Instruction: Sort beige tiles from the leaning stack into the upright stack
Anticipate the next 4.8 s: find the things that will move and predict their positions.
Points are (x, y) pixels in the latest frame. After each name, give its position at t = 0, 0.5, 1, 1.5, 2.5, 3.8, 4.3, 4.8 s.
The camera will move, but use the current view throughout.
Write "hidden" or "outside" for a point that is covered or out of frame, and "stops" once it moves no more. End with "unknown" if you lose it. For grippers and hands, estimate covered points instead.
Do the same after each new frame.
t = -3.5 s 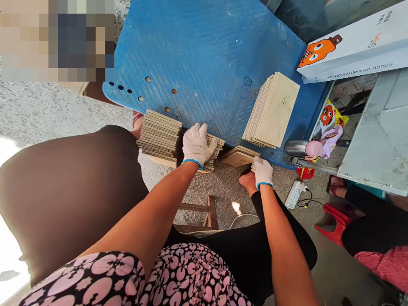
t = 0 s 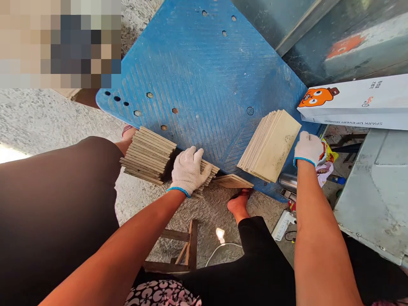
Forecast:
beige tile with dark speckles: (231, 182) (231, 182) (231, 185) (231, 189) (238, 206) (280, 148) stops

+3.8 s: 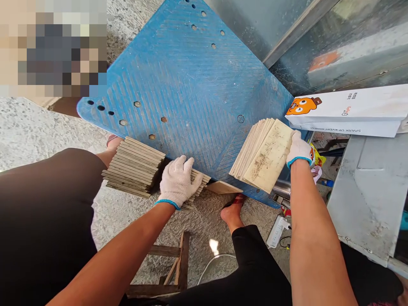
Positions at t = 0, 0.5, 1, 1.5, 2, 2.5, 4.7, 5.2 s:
beige rectangular tile: (223, 188) (223, 188) (223, 188) (223, 188) (223, 188) (222, 196) hidden (270, 156)

